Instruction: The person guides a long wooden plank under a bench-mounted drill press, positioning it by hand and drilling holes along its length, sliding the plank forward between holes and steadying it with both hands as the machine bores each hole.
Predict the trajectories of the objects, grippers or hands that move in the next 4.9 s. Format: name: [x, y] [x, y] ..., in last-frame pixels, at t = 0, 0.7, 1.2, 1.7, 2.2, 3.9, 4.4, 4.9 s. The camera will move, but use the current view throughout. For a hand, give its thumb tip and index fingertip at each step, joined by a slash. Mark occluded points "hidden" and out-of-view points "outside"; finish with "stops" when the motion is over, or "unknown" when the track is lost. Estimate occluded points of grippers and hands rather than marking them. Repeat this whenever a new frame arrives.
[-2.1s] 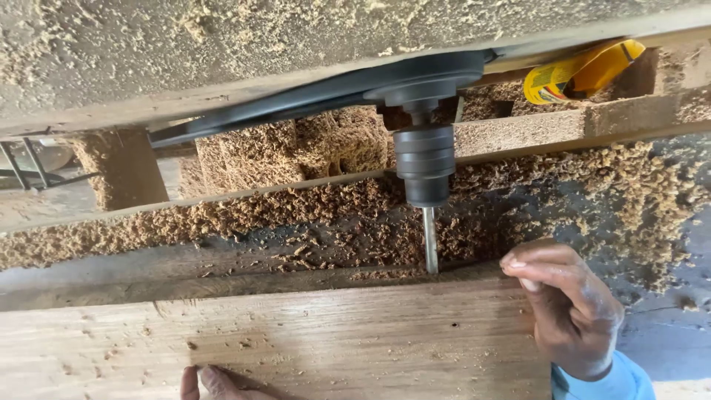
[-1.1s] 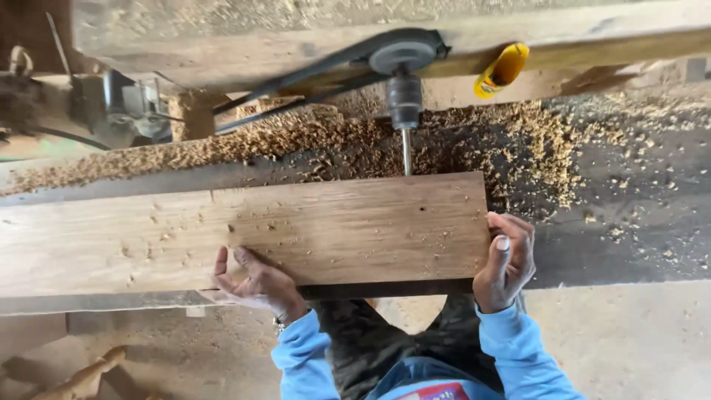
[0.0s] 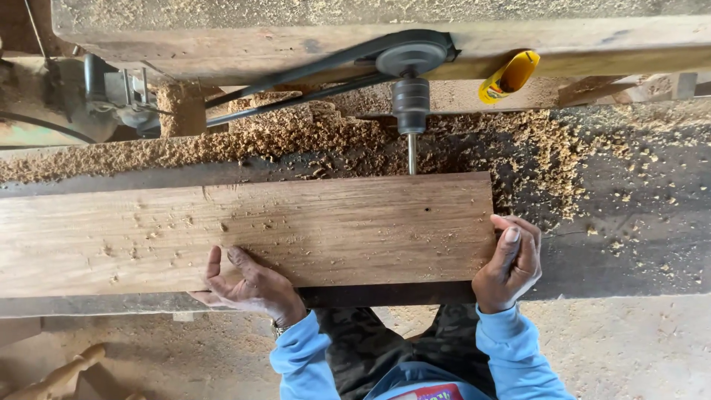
long wooden plank: [247, 236] [246, 235] [243, 237] [238, 231] [242, 231] [309, 213] [309, 214] [293, 237]
right hand: [515, 228]/[497, 220] [522, 224]/[500, 217] [523, 220]/[503, 214] [529, 210]/[510, 205] [458, 164]/[463, 145] [459, 216]/[458, 203] [458, 211]/[457, 201] [464, 227]/[462, 215]

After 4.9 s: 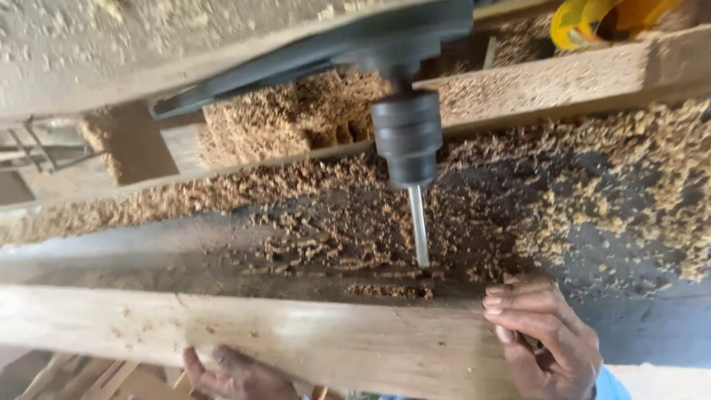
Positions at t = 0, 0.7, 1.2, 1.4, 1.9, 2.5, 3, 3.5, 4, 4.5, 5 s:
long wooden plank: [267, 329] [253, 338] [259, 331] [259, 329] [257, 322] [268, 336] [267, 325] [254, 323] stops
left hand: [227, 355]/[192, 366] [255, 315]/[255, 312] [218, 362]/[223, 338] [213, 358]/[217, 334] [202, 348]/[217, 333] [201, 359]/[211, 331] [200, 354]/[202, 323] [207, 360]/[210, 330] stops
right hand: [505, 318]/[500, 310] [523, 323]/[517, 315] [487, 328]/[494, 303] [497, 333]/[497, 315] [484, 321]/[492, 302] [515, 350]/[522, 324] [549, 349]/[531, 329] [508, 329]/[512, 314] [507, 306]/[512, 297] [491, 307]/[509, 291] [471, 319]/[486, 289]

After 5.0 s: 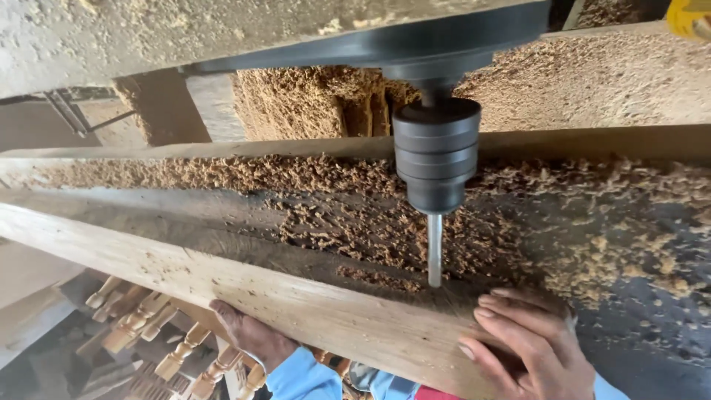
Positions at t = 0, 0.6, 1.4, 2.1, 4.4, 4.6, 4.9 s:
long wooden plank: [253, 291] [249, 286] [235, 291] [260, 294] [285, 293] [289, 284] [294, 277]
right hand: [463, 341]/[486, 317] [466, 354]/[482, 325] [473, 356]/[487, 330] [487, 347]/[503, 323] [532, 368]/[582, 349] [552, 387]/[623, 371] [598, 384]/[600, 361]

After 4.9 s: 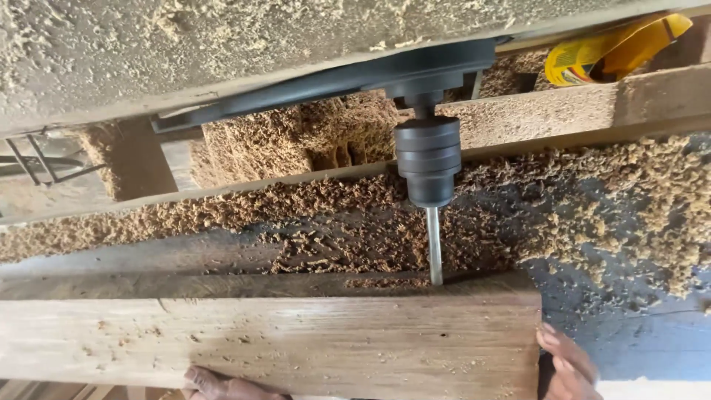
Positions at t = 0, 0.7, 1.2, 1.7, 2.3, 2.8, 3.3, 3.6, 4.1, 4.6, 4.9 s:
long wooden plank: [267, 336] [259, 324] [193, 375] [180, 375] [176, 375] [178, 369] [178, 364] [179, 361] [177, 361] [180, 355] [171, 369]
right hand: [557, 365]/[553, 344] outside/[524, 356] outside/[509, 379] outside/[508, 365] outside/[515, 362] outside/[519, 362] [546, 398]/[519, 359] [547, 390]/[520, 357] [550, 389]/[520, 356] [556, 378]/[524, 348] [558, 383]/[536, 352]

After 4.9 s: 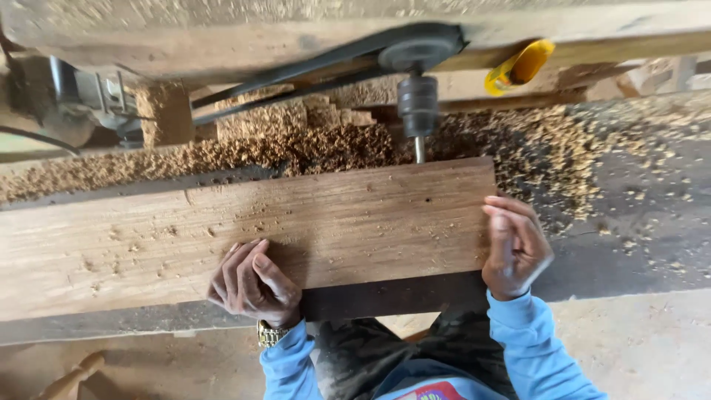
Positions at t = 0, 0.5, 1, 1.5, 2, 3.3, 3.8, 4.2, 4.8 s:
long wooden plank: [244, 238] [222, 258] [235, 254] [227, 250] [253, 228] [247, 235] [277, 211] [270, 229] [268, 228]
left hand: [255, 253]/[265, 241] [261, 260]/[266, 252] [260, 253]/[268, 250] [256, 254]/[263, 248] [249, 250]/[260, 244] [271, 252]/[272, 248] [381, 302]/[342, 232] [375, 318]/[365, 253] [363, 302]/[367, 261]
right hand: [509, 213]/[495, 210] [457, 182]/[461, 165] [490, 217]/[504, 188] [514, 224]/[504, 211] [518, 212]/[499, 205] [462, 177]/[470, 160] [458, 196]/[467, 176] [449, 224]/[455, 210] [449, 232]/[453, 216]

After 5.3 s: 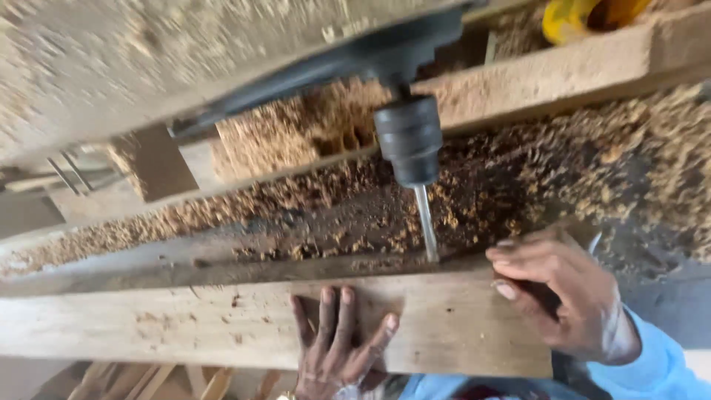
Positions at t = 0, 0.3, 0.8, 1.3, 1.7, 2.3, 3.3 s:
long wooden plank: [264, 318] [270, 326] [273, 320] [263, 326] [260, 329] [247, 350] [260, 335]
left hand: [391, 347]/[391, 326] [391, 371]/[392, 323] [403, 372]/[396, 315] [368, 319]/[396, 310] [405, 372]/[396, 302] [401, 364]/[391, 299] [399, 378]/[391, 312]
right hand: [499, 292]/[507, 272] [503, 289]/[508, 271] [507, 280]/[508, 263] [515, 288]/[519, 258] [528, 292]/[533, 258] [512, 268]/[534, 220] [497, 305]/[518, 258]

